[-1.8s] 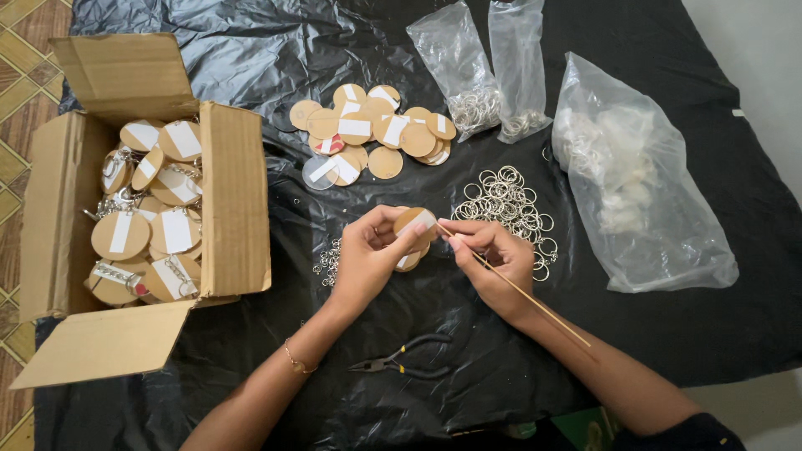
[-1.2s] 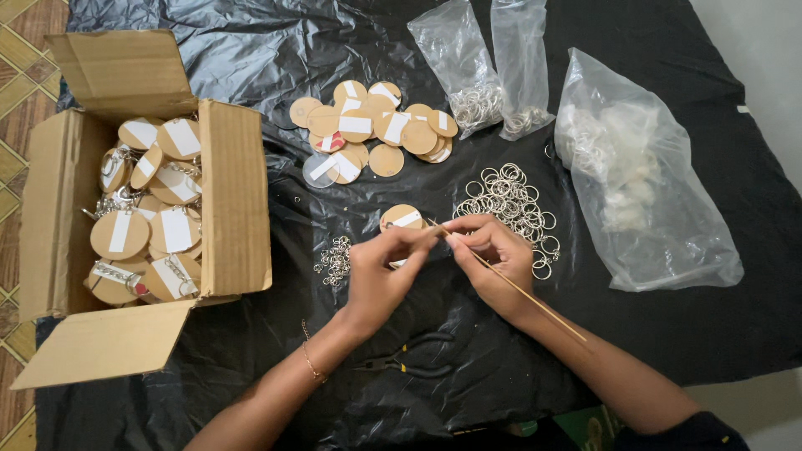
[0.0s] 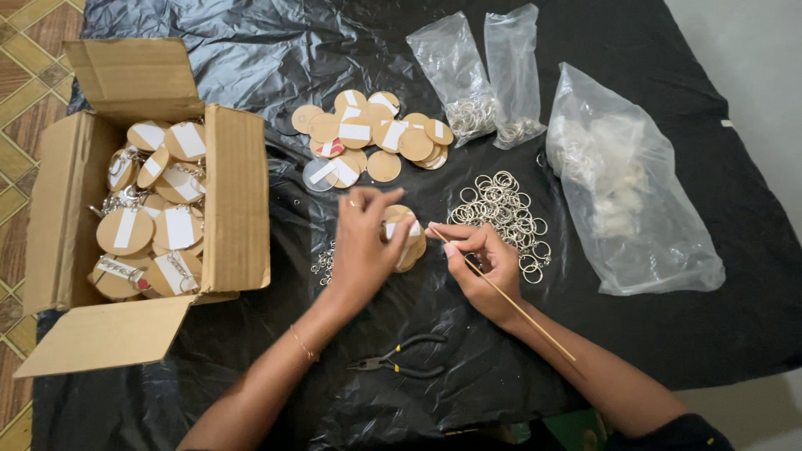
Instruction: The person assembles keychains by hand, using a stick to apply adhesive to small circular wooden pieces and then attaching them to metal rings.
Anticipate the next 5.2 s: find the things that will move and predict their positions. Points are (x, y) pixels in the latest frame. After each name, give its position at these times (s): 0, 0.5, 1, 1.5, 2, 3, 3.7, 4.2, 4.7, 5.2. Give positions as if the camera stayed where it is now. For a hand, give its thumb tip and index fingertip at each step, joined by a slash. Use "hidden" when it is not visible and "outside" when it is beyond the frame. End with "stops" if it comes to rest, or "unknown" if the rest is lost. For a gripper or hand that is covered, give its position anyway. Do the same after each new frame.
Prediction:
thin wooden stick: (503, 293) (504, 292) (499, 292) (512, 283) (517, 257) (527, 260) (519, 271) (517, 275) stops
wooden disc with small white label: (416, 143) (418, 144) (384, 167) (412, 189) (416, 207) (431, 203) (408, 204) (412, 207) (417, 212) (418, 213)
left hand: (410, 221)/(402, 192) (414, 162)/(419, 140) (380, 179)/(380, 172) (401, 194)/(389, 179) (406, 214)/(400, 202) (423, 225)/(418, 217) (415, 223)/(411, 216) (422, 228)/(417, 219) (425, 234)/(419, 225) (428, 237)/(423, 225)
right hand: (443, 244)/(454, 250) (446, 243)/(457, 249) (440, 245)/(449, 251) (452, 235)/(457, 238) (456, 229)/(463, 234) (460, 223)/(465, 230) (461, 231)/(471, 239) stops

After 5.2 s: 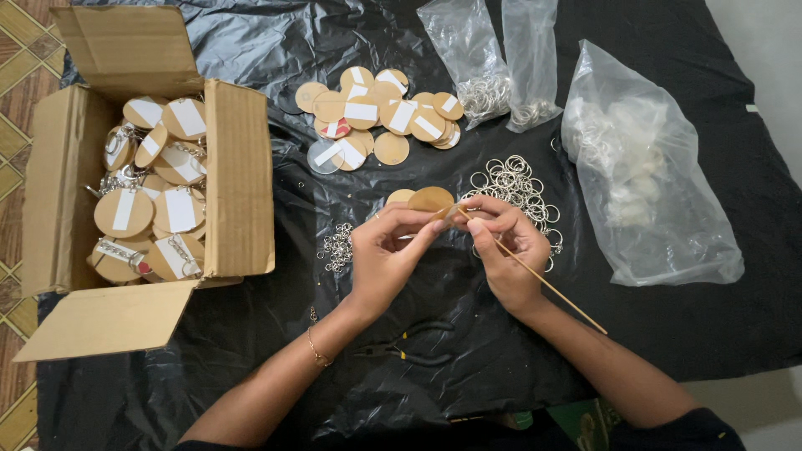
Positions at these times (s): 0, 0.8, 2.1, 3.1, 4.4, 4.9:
thin wooden stick: (533, 272) (525, 269) (516, 271) (522, 278) stops
wooden disc with small white label: (431, 200) (394, 182) (439, 220) (410, 193) (396, 194) (396, 194)
wooden disc with white strip: (447, 213) (408, 212) stops
left hand: (439, 226)/(435, 213) (407, 207)/(400, 193) (446, 232)/(436, 219) (404, 203)/(397, 223) (375, 182)/(379, 180) (429, 150)/(439, 111)
right hand: (474, 223)/(480, 231) (460, 227)/(467, 233) (455, 233)/(467, 236) stops

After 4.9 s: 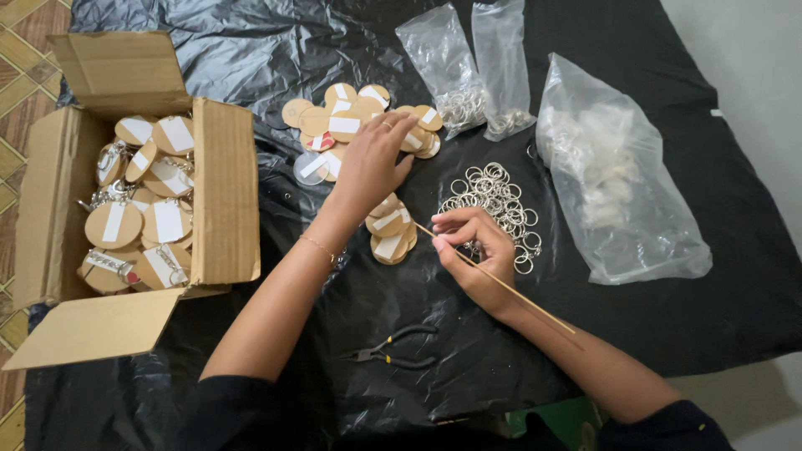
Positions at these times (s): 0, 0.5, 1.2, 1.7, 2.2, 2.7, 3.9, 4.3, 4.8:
thin wooden stick: (494, 277) (498, 275) (511, 260) (496, 255) (490, 263) (488, 262) (496, 269) (489, 269) (479, 283)
wooden disc with white strip: (410, 138) (388, 159) (411, 219) (399, 244) (395, 259) (390, 256) stops
left hand: (409, 159)/(417, 122) (390, 167)/(399, 167) (417, 238)/(401, 197) (403, 243)/(391, 235) (393, 260)/(388, 259) (392, 260)/(393, 252) (398, 257)/(401, 250) (393, 255)/(397, 245) (395, 260)/(393, 245)
right hand: (433, 237)/(444, 242) (436, 235)/(445, 240) (438, 234)/(447, 240) (429, 244)/(438, 251) (418, 260)/(431, 264) (420, 261)/(430, 264) (427, 255)/(436, 257) (425, 254)/(432, 254) (412, 256)/(420, 260)

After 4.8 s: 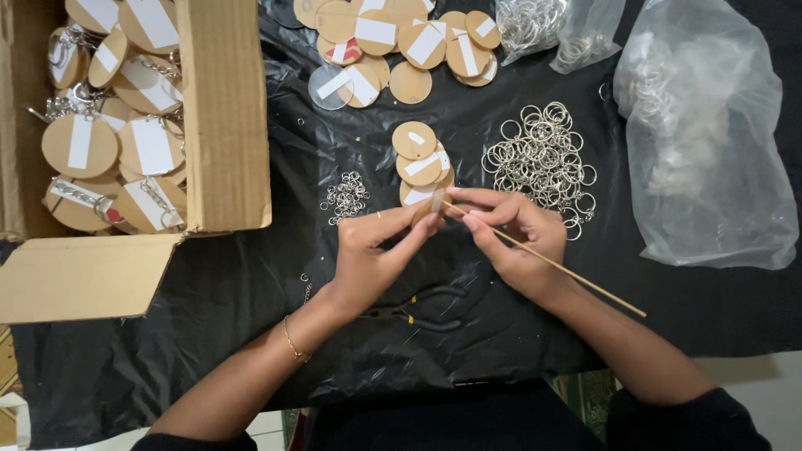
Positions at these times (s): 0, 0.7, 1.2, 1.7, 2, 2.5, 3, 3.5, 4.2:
thin wooden stick: (544, 258) (528, 288) (531, 305) (530, 312) (532, 313) (527, 305) (545, 268) (552, 260) (541, 271)
wooden disc with white strip: (432, 207) (456, 216) (414, 149) (448, 138) stops
wooden disc with wide white label: hidden hidden hidden hidden hidden (412, 29) (417, 158) (396, 174) (440, 196)
left hand: (441, 219)/(442, 201) (446, 235)/(458, 219) (414, 157)/(405, 112) (454, 129)/(449, 114) (413, 78)/(451, 46) (403, 59)/(411, 54) (426, 166)/(422, 140) (413, 185)/(402, 165) (425, 206)/(455, 183)
right hand: (462, 216)/(472, 222) (459, 228)/(471, 232) (458, 256)/(475, 263) (457, 269)/(469, 271) (463, 269)/(476, 273) (458, 263)/(468, 264) (473, 221)/(481, 223) (487, 211)/(495, 214) (468, 228)/(480, 230)

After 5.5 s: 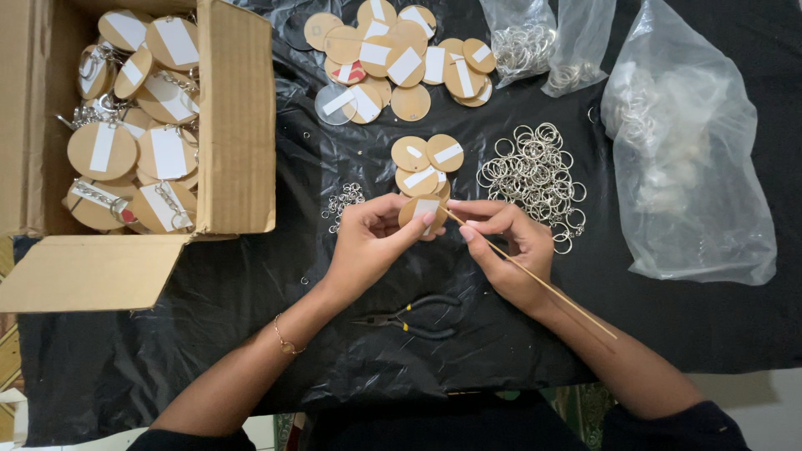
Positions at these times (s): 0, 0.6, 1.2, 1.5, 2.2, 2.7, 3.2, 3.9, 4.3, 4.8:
thin wooden stick: (530, 273) (523, 276) (529, 271) (532, 272) (532, 273) (525, 277) (525, 277) (533, 286) (539, 309) (539, 309)
wooden disc with wide white label: (424, 214) (421, 205) (421, 201) (421, 203) (424, 205) (426, 209) (425, 209) (442, 226) (445, 251) (444, 249)
left hand: (439, 216)/(434, 215) (418, 202)/(437, 201) (429, 211)/(419, 199) (432, 212)/(415, 209) (432, 214)/(416, 213) (436, 221)/(415, 225) (437, 219)/(419, 224) (444, 228)/(436, 234) (431, 249)/(439, 260) (435, 249)/(438, 258)
right hand: (459, 228)/(471, 231) (445, 236)/(456, 236) (455, 229)/(463, 233) (458, 226)/(469, 235) (462, 227)/(475, 234) (457, 226)/(470, 234) (459, 224)/(469, 233) (475, 234)/(486, 242) (469, 255)/(486, 260) (465, 251)/(481, 258)

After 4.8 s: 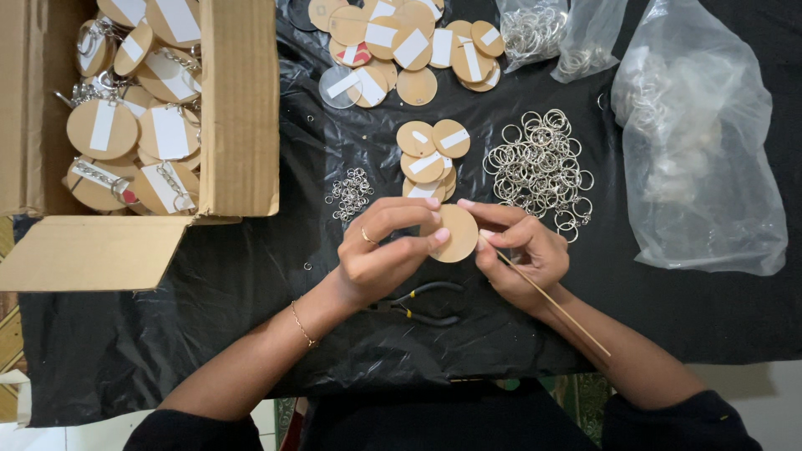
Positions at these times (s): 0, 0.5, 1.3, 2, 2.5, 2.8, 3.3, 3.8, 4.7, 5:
thin wooden stick: (545, 296) (533, 291) (518, 316) (525, 329) (533, 310) stops
wooden disc with wide white label: (451, 233) (431, 235) (435, 215) (434, 226) (303, 80) (291, 82) stops
wooden disc with white strip: (368, 86) (368, 86) (368, 86) (368, 86) (368, 86) (368, 86) (370, 81) (435, 157) stops
wooden disc with wide white label: hidden hidden hidden hidden hidden hidden hidden (384, 76) (400, 90) (419, 112)
left hand: (441, 232)/(444, 242) (432, 218)/(422, 237) (463, 224)/(457, 221) (451, 234)/(463, 223) (309, 76)/(331, 76) (364, 89)/(376, 81) (361, 76)/(368, 78) (437, 178)/(436, 175) (379, 77)/(389, 77) (395, 100)/(406, 92)
right hand: (471, 236)/(487, 243) (465, 243)/(481, 250) (468, 243)/(486, 257) (464, 252)/(482, 269) (468, 246)/(486, 256) (470, 249)/(491, 258) (471, 258)/(490, 261) (464, 248)/(478, 260) stops

